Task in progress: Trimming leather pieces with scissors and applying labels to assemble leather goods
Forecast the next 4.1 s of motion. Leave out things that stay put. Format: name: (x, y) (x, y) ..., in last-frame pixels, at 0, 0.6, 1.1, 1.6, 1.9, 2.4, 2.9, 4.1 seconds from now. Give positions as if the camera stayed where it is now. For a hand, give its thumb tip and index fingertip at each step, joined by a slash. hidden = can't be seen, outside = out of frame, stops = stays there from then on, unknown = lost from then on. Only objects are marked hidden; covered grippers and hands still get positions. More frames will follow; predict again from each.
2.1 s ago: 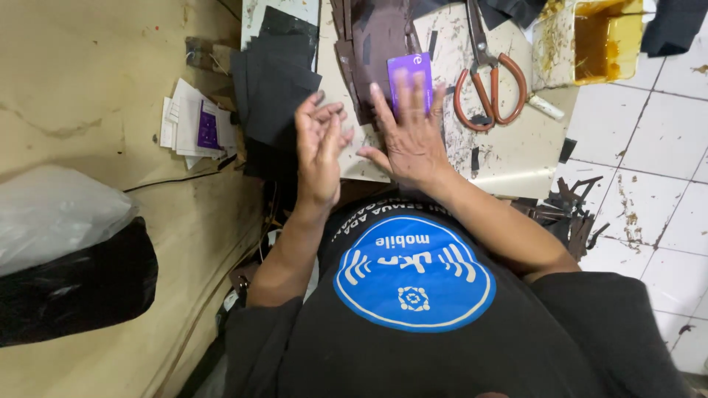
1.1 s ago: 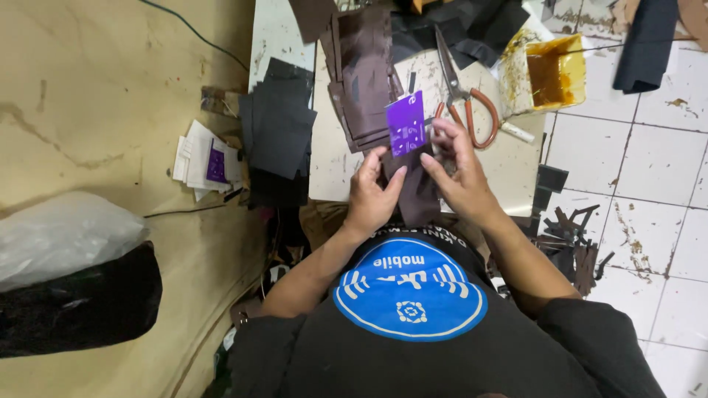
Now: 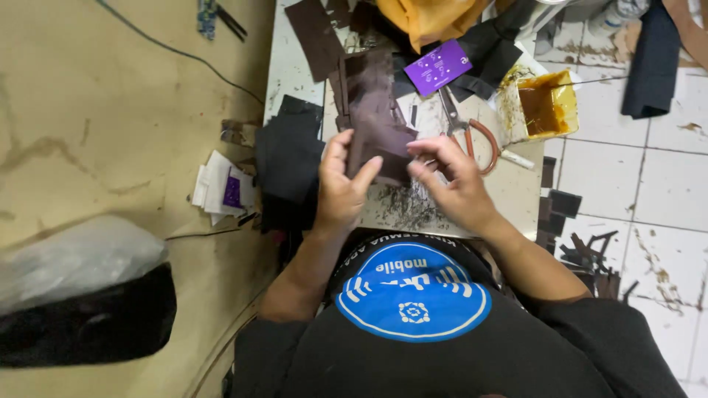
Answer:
red-handled scissors: (456, 124) (456, 124) (456, 124) (456, 124) (456, 124) (459, 116) (448, 219) (434, 225)
brown leather piece with lining: (382, 153) (398, 174) (399, 175) (398, 189) (390, 180) (380, 175) (381, 163) (384, 169)
small white tube: (518, 160) (518, 160) (518, 160) (518, 160) (510, 142) hidden hidden hidden
left hand: (381, 156)/(360, 129) (408, 183)/(405, 176) (417, 190)/(395, 151) (409, 194)/(409, 172) (405, 181)/(402, 161) (394, 174)/(387, 154) (390, 162)/(381, 144) (394, 169)/(384, 153)
right hand: (409, 168)/(408, 143) (408, 196)/(408, 168) (425, 190)/(416, 166) (422, 189)/(417, 172) (501, 160)/(505, 144) (460, 147)/(463, 116) (446, 241)/(441, 219) (436, 240)/(424, 225)

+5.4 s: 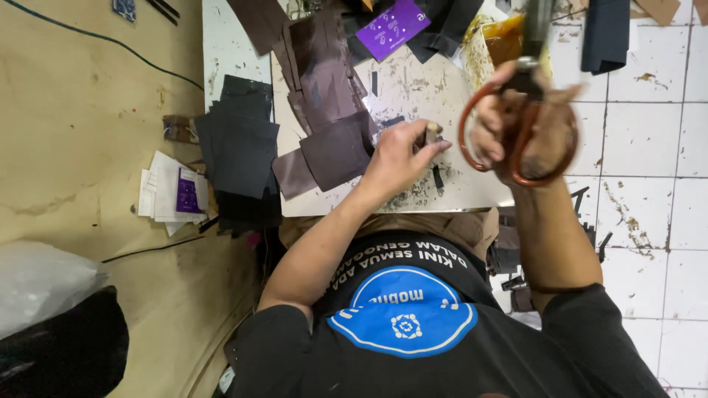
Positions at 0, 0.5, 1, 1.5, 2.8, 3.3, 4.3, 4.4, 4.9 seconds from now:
red-handled scissors: (528, 77) (552, 91) (496, 106) (448, 137) (410, 144) (420, 139) (422, 212) stops
brown leather piece with lining: (329, 155) (329, 155) (329, 155) (352, 149) (358, 183) (363, 172) (358, 162) stops
small white tube: (433, 132) (441, 90) stops
left hand: (448, 147)/(437, 146) (450, 176)/(453, 143) (434, 160)/(439, 184) (356, 150)/(338, 122) (364, 178)/(363, 140) (370, 167)/(350, 172) (365, 161)/(346, 162) stops
right hand: (579, 91)/(497, 90) (609, 105)/(530, 79) (533, 117)/(481, 102) (436, 150)/(431, 138) (388, 170)/(397, 142) (390, 162)/(405, 137) (422, 229)/(417, 215) stops

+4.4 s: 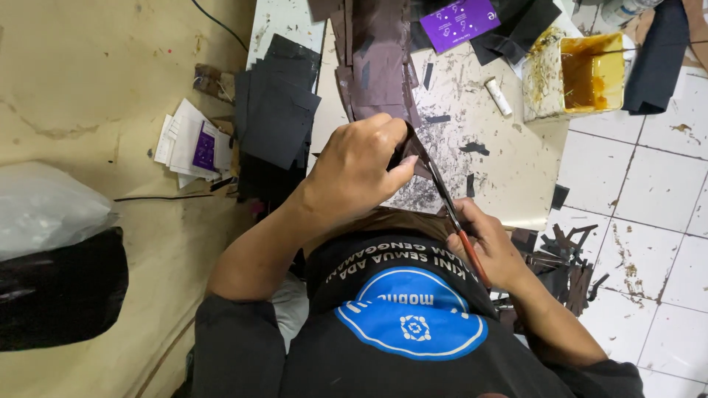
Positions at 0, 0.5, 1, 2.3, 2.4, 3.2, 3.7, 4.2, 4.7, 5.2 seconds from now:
brown leather piece with lining: (407, 155) (411, 156) (405, 158) (409, 159) (409, 159) (404, 163) (400, 167) (399, 167) (394, 179) (393, 183)
right hand: (444, 236)/(439, 218) (449, 234)/(440, 222) (448, 238)/(440, 225) (455, 245)/(440, 226) (454, 245)/(440, 227) (451, 242)/(439, 225) (464, 247)/(438, 232) (459, 246)/(438, 233) (456, 243)/(435, 227) (451, 247)/(434, 229)

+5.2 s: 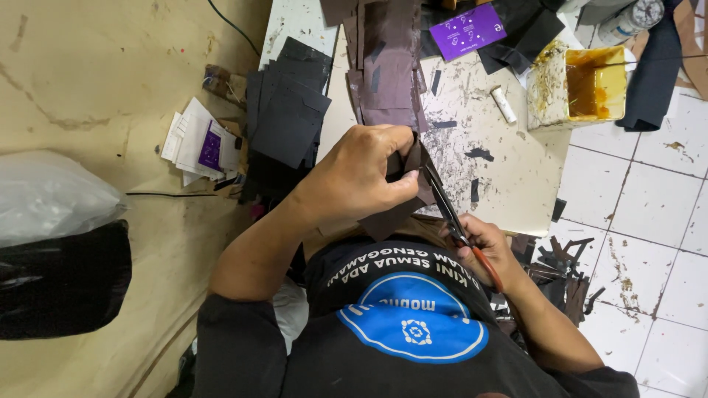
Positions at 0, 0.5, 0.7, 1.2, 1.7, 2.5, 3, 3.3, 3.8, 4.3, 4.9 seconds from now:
red-handled scissors: (458, 232) (456, 231) (450, 235) (452, 235) (455, 236) (437, 209) (418, 214) (473, 215) (493, 212) (475, 181) (455, 187)
brown leather piece with lining: (405, 181) (403, 196) (418, 201) (419, 207) (422, 206) (269, 136) (298, 137) stops
brown leather piece with lining: hidden hidden (390, 53) (390, 53) (390, 53) (390, 53) (390, 53) (390, 53) (389, 49) (426, 138) (419, 163)
left hand: (416, 171)/(401, 163) (413, 175)/(403, 171) (429, 185)/(424, 183) (424, 191)/(418, 191) (425, 193)/(419, 191) (260, 117)/(217, 74) (405, 183)/(402, 166) (385, 123)/(395, 118) (403, 38)/outside (399, 125)/(393, 111) (421, 166)/(395, 137)
right hand: (457, 250)/(439, 232) (461, 252)/(438, 232) (461, 251)/(427, 240) (460, 253)/(438, 243) (461, 248)/(440, 241) (446, 221)/(420, 212) (443, 222)/(402, 221) (505, 228)/(452, 220) (504, 228)/(470, 214) (428, 195)/(452, 164) (417, 198)/(442, 165)

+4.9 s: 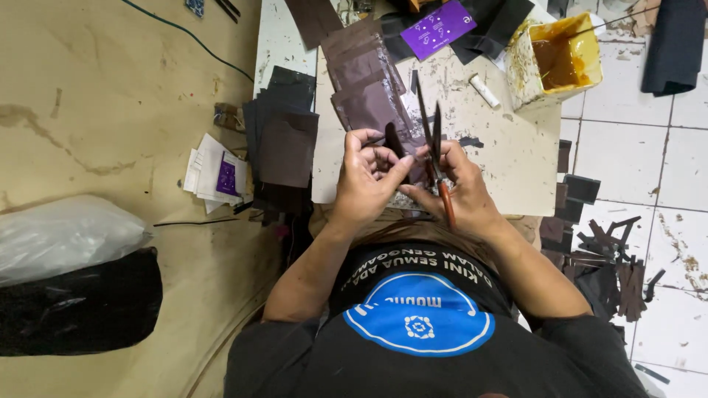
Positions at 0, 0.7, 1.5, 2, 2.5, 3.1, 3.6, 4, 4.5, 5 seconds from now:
red-handled scissors: (436, 171) (451, 170) (465, 161) (449, 217) stops
brown leather piece with lining: (405, 155) (418, 162) (402, 173) (394, 156) (398, 158) (396, 157) (393, 160) (393, 161) (393, 164) (395, 174)
left hand: (405, 158)/(379, 135) (413, 168)/(409, 149) (403, 166)/(389, 167) (389, 157)/(380, 156) (394, 156)/(386, 156) (395, 155)/(383, 155) (390, 160)/(377, 158) (391, 163)/(375, 159) (391, 165)/(376, 162) (391, 165)/(374, 165)
right hand: (402, 187)/(419, 152) (423, 170)/(439, 156) (430, 171)/(445, 151) (445, 238)/(441, 223) (443, 229)/(436, 222) stops

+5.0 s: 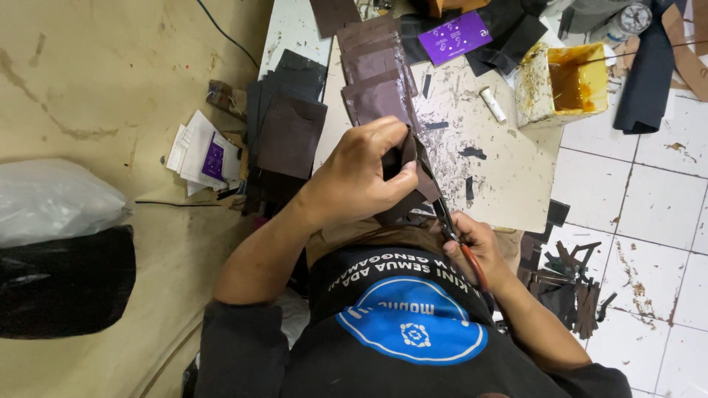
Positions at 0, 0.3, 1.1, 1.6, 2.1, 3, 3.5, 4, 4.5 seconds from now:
red-handled scissors: (448, 227) (443, 231) (443, 231) (452, 220) (454, 225) (452, 235) (454, 231) (471, 194) (492, 184)
brown leather piece with lining: (409, 177) (417, 192) (424, 195) (426, 194) (407, 207) (406, 209) (403, 208) (298, 156) (292, 139)
left hand: (409, 167)/(392, 164) (411, 175)/(401, 175) (419, 180)/(420, 179) (417, 180)/(419, 179) (413, 198)/(398, 197) (409, 203)/(395, 199) (406, 204)/(393, 199) (289, 137)/(286, 111) (279, 140)/(276, 114)
right hand: (443, 240)/(433, 228) (450, 245)/(424, 238) (451, 244)/(423, 236) (459, 233)/(432, 225) (456, 241)/(437, 227) (438, 247)/(437, 232) (439, 245)/(436, 234) (482, 200)/(456, 200) (500, 189)/(471, 188)

